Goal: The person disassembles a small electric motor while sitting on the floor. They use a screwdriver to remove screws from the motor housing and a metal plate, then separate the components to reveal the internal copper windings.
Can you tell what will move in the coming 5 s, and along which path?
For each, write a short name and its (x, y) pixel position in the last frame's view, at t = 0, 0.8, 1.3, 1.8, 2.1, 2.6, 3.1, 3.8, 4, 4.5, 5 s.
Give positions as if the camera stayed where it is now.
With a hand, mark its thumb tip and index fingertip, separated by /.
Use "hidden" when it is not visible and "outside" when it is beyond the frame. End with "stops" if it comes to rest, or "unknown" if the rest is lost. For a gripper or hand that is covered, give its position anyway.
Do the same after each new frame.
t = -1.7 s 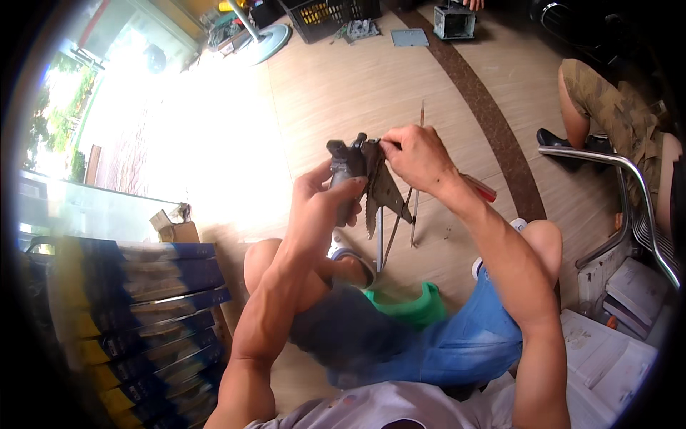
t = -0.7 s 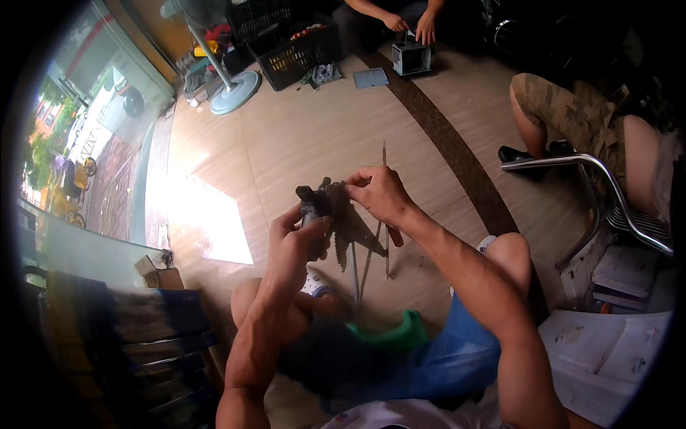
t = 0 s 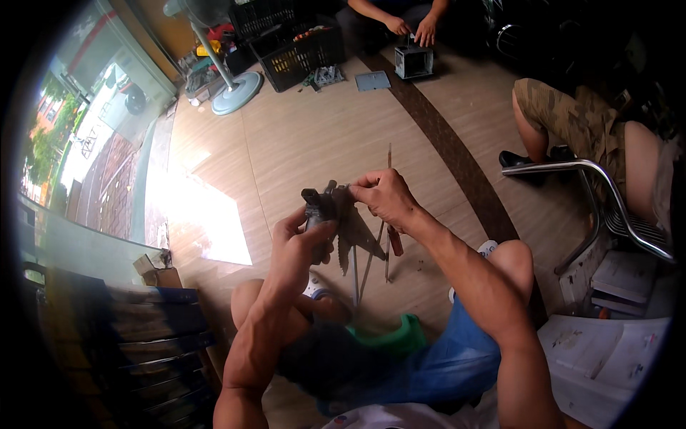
left hand: (331, 224)/(331, 215) (333, 223)/(331, 214) (334, 223)/(334, 214) (334, 220)/(336, 209) (334, 222)/(336, 210) (334, 222)/(337, 212) (334, 221)/(337, 209) (342, 222)/(342, 206) (343, 221)/(344, 206) stops

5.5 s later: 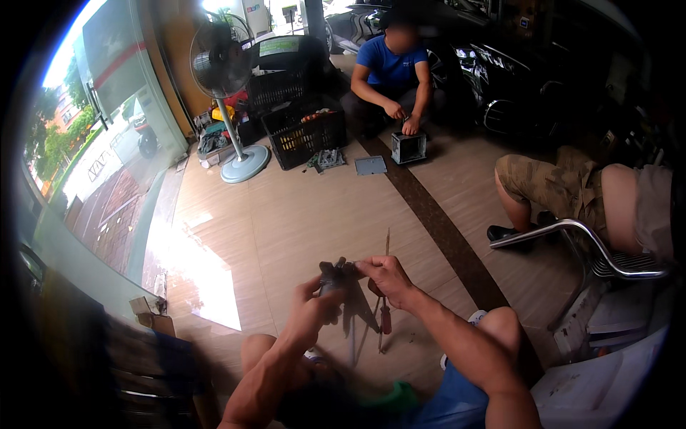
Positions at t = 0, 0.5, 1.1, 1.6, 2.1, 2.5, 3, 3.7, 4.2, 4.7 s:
small black and grey electric motor: (330, 281) (331, 281) (330, 281) (331, 279) (332, 284) (321, 280) (319, 282) (329, 278) (318, 273) hidden
metal window regulator with toothed plate and arms: (363, 311) (365, 311) (365, 314) (367, 312) (367, 315) (363, 303) (371, 299) (375, 298) (362, 306) hidden
red-handled screwdriver: (385, 309) (390, 306) (386, 309) (390, 310) (393, 311) (431, 337) (423, 372) (438, 377) (415, 372) (415, 372)
left hand: (342, 291)/(345, 282) (341, 290)/(344, 283) (341, 293)/(343, 286) (343, 290)/(344, 282) (342, 295)/(344, 288) (329, 282)/(333, 280) (324, 277)/(326, 279) (334, 276)/(336, 276) (321, 272)/(325, 273) (310, 264)/(318, 259)
right hand: (358, 262)/(355, 270) (357, 263)/(356, 269) (357, 261)/(356, 268) (358, 258)/(356, 269) (366, 266)/(364, 272) (427, 299)/(428, 301) (419, 341)/(419, 343) (437, 349)/(438, 352) (434, 301)/(433, 299) (419, 265)/(417, 262)

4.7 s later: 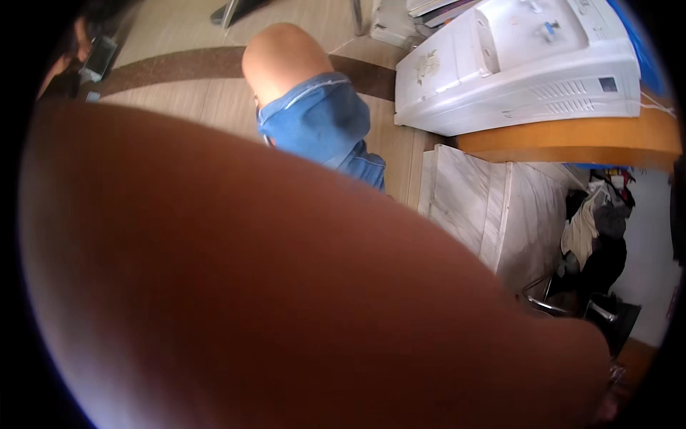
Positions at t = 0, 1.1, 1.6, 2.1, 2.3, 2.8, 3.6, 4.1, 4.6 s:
small black and grey electric motor: hidden (61, 288) (74, 329) (77, 337) (72, 329) (65, 325) (71, 336) (82, 351) (77, 338)
metal window regulator with toothed plate and arms: hidden hidden hidden hidden hidden hidden (76, 235) (115, 215) (124, 210)
left hand: (82, 246)/(83, 233) (63, 285)/(63, 273) (74, 330)/(72, 316) (66, 346)/(74, 323) (62, 342)/(70, 316) unknown
right hand: (142, 118)/(143, 115) (120, 248)/(100, 237) (102, 233)/(92, 226) (86, 227)/(56, 215) (88, 220)/(57, 204) (86, 209)/(54, 196) (121, 191)/(115, 179) (154, 200)/(149, 192) (159, 199)/(152, 193)

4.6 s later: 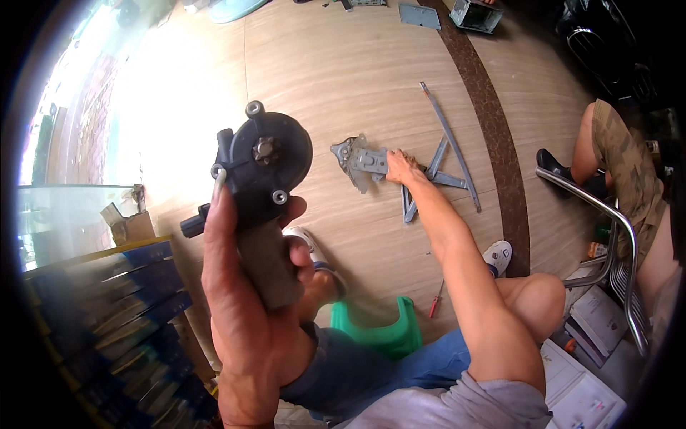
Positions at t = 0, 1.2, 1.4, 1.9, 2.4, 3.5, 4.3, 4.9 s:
small black and grey electric motor: (260, 202) (338, 211) (357, 205) (410, 197) (451, 189) (467, 113) (410, 124) (417, 126)
metal window regulator with toothed plate and arms: (405, 169) (425, 187) stops
red-handled screwdriver: (437, 298) (437, 298) (445, 294) (443, 295) (497, 304) hidden hidden hidden
left hand: (209, 194)/(257, 180) (287, 201)/(347, 148) (322, 193)/(374, 152) (306, 170)/(437, 154) (260, 159)/(481, 135) (391, 40)/(493, 60) (321, 72)/(428, 76) (325, 76)/(429, 81)
right hand: (392, 170)/(392, 156) (457, 247)/(464, 248) (435, 268)/(441, 267) (431, 281)/(435, 281) (476, 284)/(477, 280) (559, 266)/(541, 225) (511, 309)/(541, 265) (497, 308)/(512, 281)

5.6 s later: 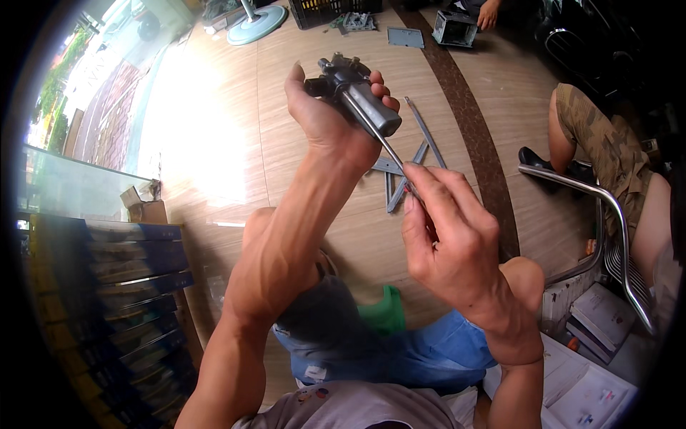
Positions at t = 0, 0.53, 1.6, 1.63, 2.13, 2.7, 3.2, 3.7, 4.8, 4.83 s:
red-handled screwdriver: (400, 165) (401, 167) (405, 169) (405, 170) (413, 179) (416, 179) (418, 177) (424, 177) (409, 166) (405, 165)
left hand: (305, 68)/(361, 66) (310, 66)/(361, 66) (315, 62)/(368, 64) (315, 62)/(368, 65) (326, 61)/(377, 72) (321, 66)/(365, 73) (321, 67)/(372, 71) (321, 75)/(368, 78) (320, 82)/(356, 85) (318, 82)/(354, 85)
right hand: (416, 200)/(413, 168) (417, 197)/(414, 166) (424, 190)/(412, 171) (426, 186)/(409, 171) (428, 182)/(398, 185) (430, 184)/(408, 177) (418, 196)/(422, 166) (426, 193)/(425, 170) (408, 189)/(407, 174) (412, 187)/(408, 174)

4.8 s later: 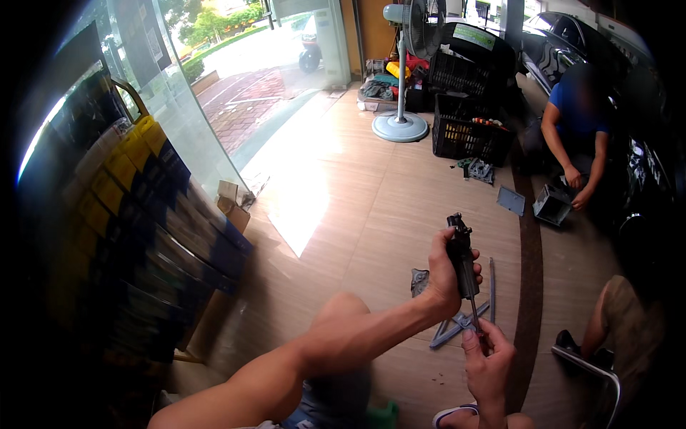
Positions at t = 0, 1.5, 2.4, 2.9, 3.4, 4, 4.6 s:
red-handled screwdriver: (475, 315) (470, 331) (469, 329) (476, 324) (478, 324) (486, 320) (491, 317)
right hand: (472, 333)/(473, 322) (471, 344)/(470, 325) (471, 341)/(467, 324) (481, 339)/(487, 321) (472, 339)/(481, 327) (486, 335)/(496, 329) (491, 334)/(506, 326)

